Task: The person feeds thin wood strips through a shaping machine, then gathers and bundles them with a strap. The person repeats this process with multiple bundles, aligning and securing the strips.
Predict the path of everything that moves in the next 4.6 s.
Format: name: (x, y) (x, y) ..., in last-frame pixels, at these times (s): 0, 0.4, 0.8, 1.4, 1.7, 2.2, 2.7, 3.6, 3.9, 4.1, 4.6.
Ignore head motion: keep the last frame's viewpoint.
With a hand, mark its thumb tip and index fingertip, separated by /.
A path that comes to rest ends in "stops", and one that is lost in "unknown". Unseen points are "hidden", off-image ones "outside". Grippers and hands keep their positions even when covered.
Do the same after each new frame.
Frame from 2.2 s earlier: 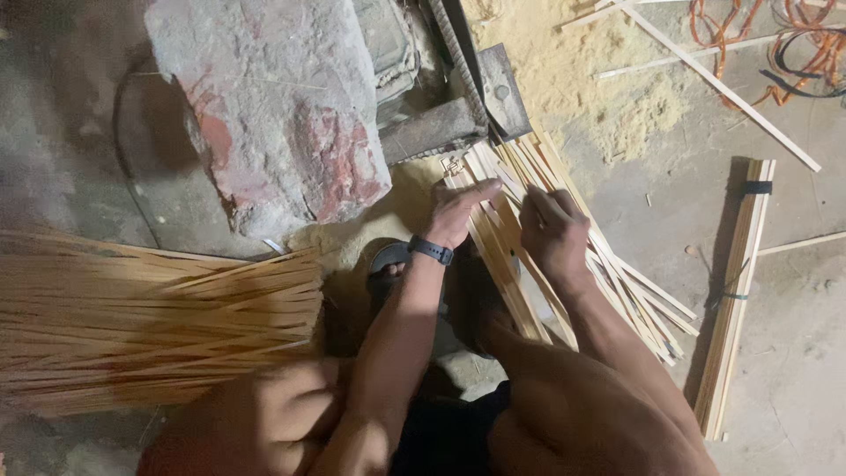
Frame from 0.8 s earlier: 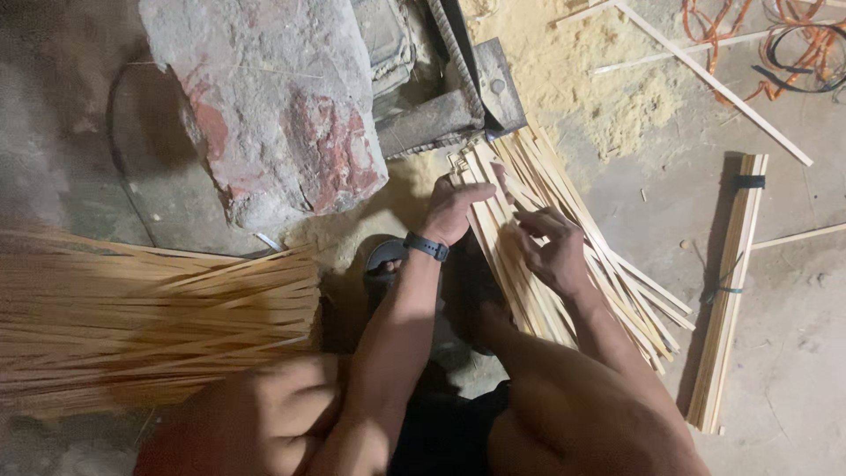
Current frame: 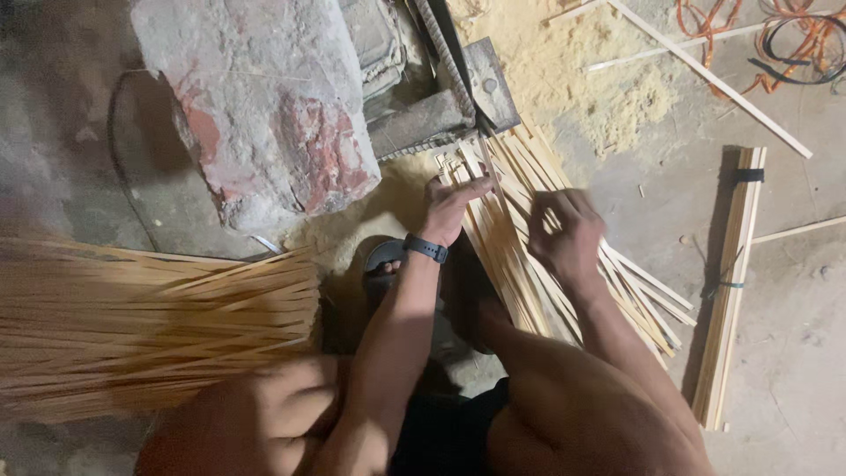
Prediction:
left hand: (486, 185)/(486, 183) (485, 184)/(489, 182) (474, 178)/(485, 173) (481, 188)/(465, 176) (491, 186)/(493, 180) (486, 180)/(492, 177) (487, 177)/(491, 175) (480, 181)/(487, 181) (481, 172)/(487, 166) (487, 176)/(494, 173) (484, 190)/(483, 177)
right hand: (533, 205)/(530, 194) (518, 199)/(513, 193) (505, 174)/(498, 172) (498, 169)/(498, 172) (529, 209)/(530, 193) (526, 203)/(526, 196) (521, 183)/(517, 178) (519, 190)/(514, 196) (512, 175)/(510, 179) (538, 215)/(548, 201) (507, 171)/(505, 174)

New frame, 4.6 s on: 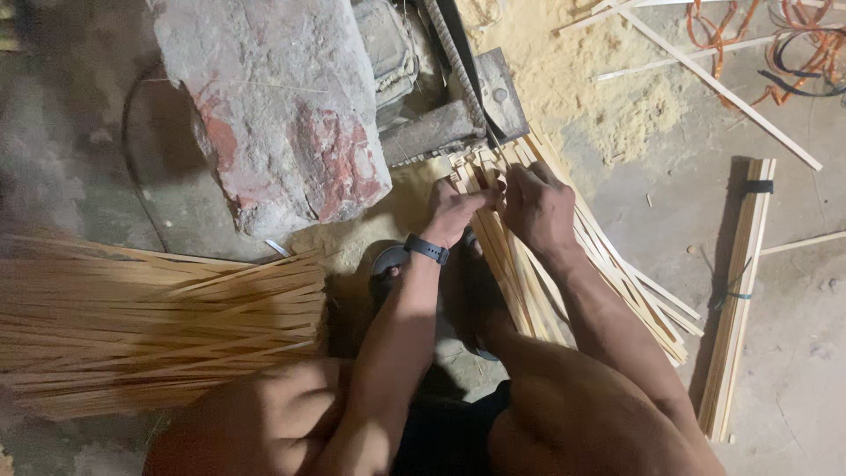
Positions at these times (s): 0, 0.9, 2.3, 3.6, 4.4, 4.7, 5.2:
left hand: (490, 197)/(490, 184) (488, 188)/(474, 181) (486, 188)/(489, 179) (492, 189)/(490, 189) (489, 195)/(490, 189) (493, 191)/(493, 183) (484, 199)/(456, 170)
right hand: (514, 180)/(512, 183) (512, 184)/(515, 190) (518, 177)/(511, 164) (528, 189)/(525, 182) (509, 170)/(510, 165) (542, 233)/(547, 215) (515, 185)/(509, 179)

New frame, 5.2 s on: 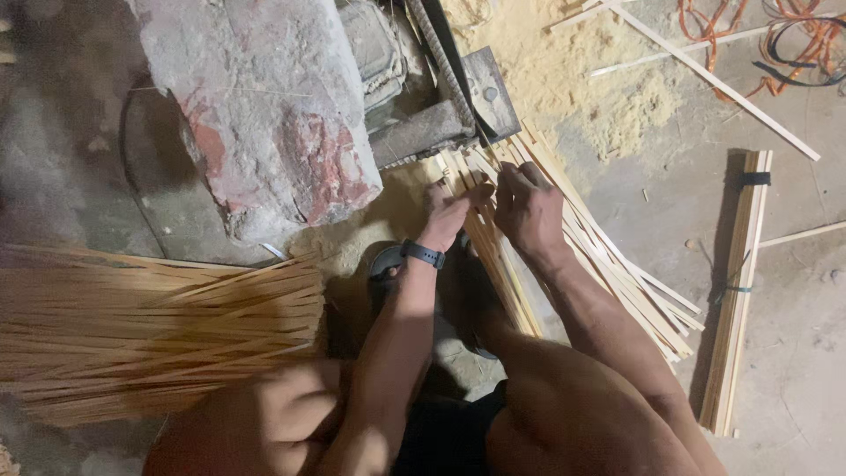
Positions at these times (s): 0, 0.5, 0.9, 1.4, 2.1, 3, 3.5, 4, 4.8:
left hand: (478, 198)/(450, 170) (482, 183)/(489, 174) (485, 185)/(480, 176) (484, 182)/(482, 173) (488, 192)/(490, 182) (485, 179)/(479, 170) (488, 180)/(488, 164) (491, 182)/(484, 168) (493, 184)/(497, 175)
right hand: (507, 183)/(501, 177) (522, 200)/(517, 196) (522, 200)/(517, 188) (503, 178)/(500, 174) (503, 185)/(503, 173) (509, 175)/(505, 172) (515, 186)/(511, 185) (527, 219)/(527, 203) (521, 220)/(521, 213)

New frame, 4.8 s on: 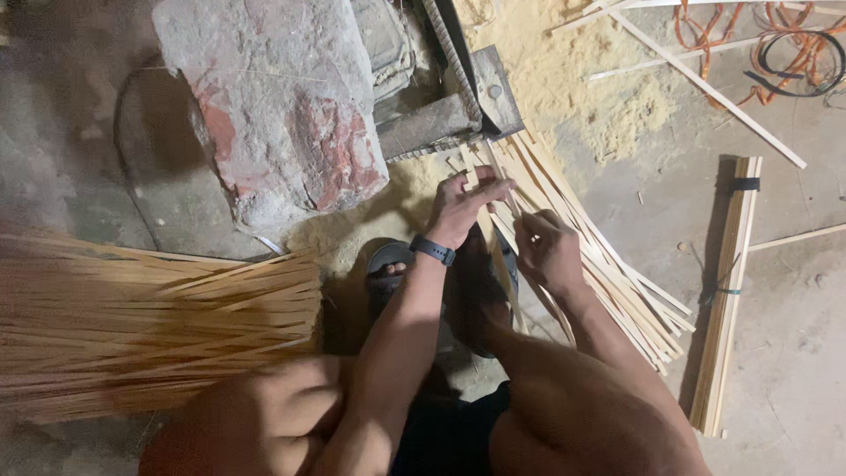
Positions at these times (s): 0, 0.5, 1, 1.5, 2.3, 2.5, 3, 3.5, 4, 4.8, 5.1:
pile of loose pale wood strips: (584, 251) (584, 251) (584, 251) (584, 251) (584, 251) (584, 251) (584, 251) (584, 251) (570, 272) (618, 257) (618, 257)
tied bundle of wood strips: (727, 295) (727, 295) (727, 295) (727, 295) (727, 295) (727, 295) (727, 295) (727, 295) (727, 295) (686, 266) (579, 266)
black strap: (745, 184) (745, 184) (745, 184) (745, 184) (745, 184) (745, 184) (745, 184) (745, 184) (745, 184) (690, 161) (575, 173)
left hand: (493, 185)/(497, 176) (490, 193)/(487, 176) (482, 183)/(480, 168) (469, 184)/(461, 176) (482, 183)/(481, 167) (486, 194)/(489, 172) (490, 181)/(495, 169) (475, 177)/(480, 175) (472, 203)/(472, 198) (573, 243)/(565, 214) (569, 212)/(570, 198)
right hand: (521, 221)/(522, 213) (520, 190)/(516, 183) (527, 202)/(524, 196) (527, 204)/(524, 200) (516, 195)/(514, 193) (492, 173)/(495, 169) (522, 215)/(517, 212) (519, 220)/(531, 195) (531, 276)/(569, 244) (674, 288)/(671, 268) (602, 262)/(599, 245)

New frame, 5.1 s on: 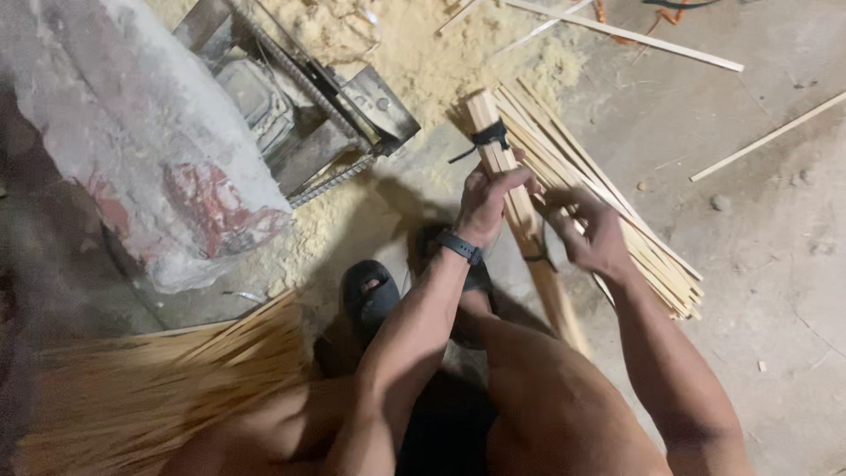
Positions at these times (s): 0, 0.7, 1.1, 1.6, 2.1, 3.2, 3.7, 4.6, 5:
tied bundle of wood strips: (525, 222) (516, 215) (509, 218) (491, 211) (502, 207) (506, 212) (530, 207) (534, 215) (537, 219)
black strap: (489, 135) (486, 134) (505, 141) (492, 127) (499, 117) (491, 120) (552, 113) (534, 119) (531, 133)
left hand: (509, 174)/(512, 160) (518, 180)/(522, 175) (532, 196)/(536, 186) (498, 176)/(523, 157) (509, 155)/(523, 157) (537, 164)/(526, 143) (567, 175)/(560, 159) (543, 157)/(526, 141) (578, 173)/(543, 147)
right hand: (557, 213)/(552, 197) (530, 98)/(531, 98) (535, 9)/(541, 3) (566, 58)/(574, 69) (596, 52)/(577, 50) (515, 144)/(514, 128) outside (559, 134)/(562, 110) (559, 141)/(563, 129)

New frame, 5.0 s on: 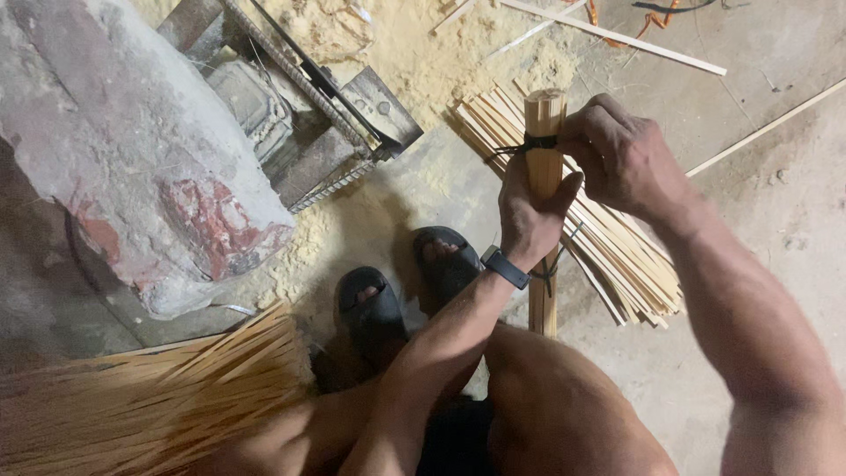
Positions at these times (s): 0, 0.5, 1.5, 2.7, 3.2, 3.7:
tied bundle of wood strips: (543, 225) (552, 212) (593, 228) (631, 267) (661, 292) (639, 261)
black strap: (541, 141) (580, 134) (634, 175) (684, 226) (720, 266) (695, 211)
left hand: (580, 178)/(544, 152) (591, 190)/(568, 165) (620, 235)/(625, 198) (656, 297)/(658, 281) (681, 340)/(688, 329) (674, 261)/(679, 224)
right hand: (563, 147)/(568, 135) (614, 99)/(638, 90) (699, 100)/(713, 80) (772, 212)/(767, 192) (834, 257)/outside (747, 149)/(749, 132)

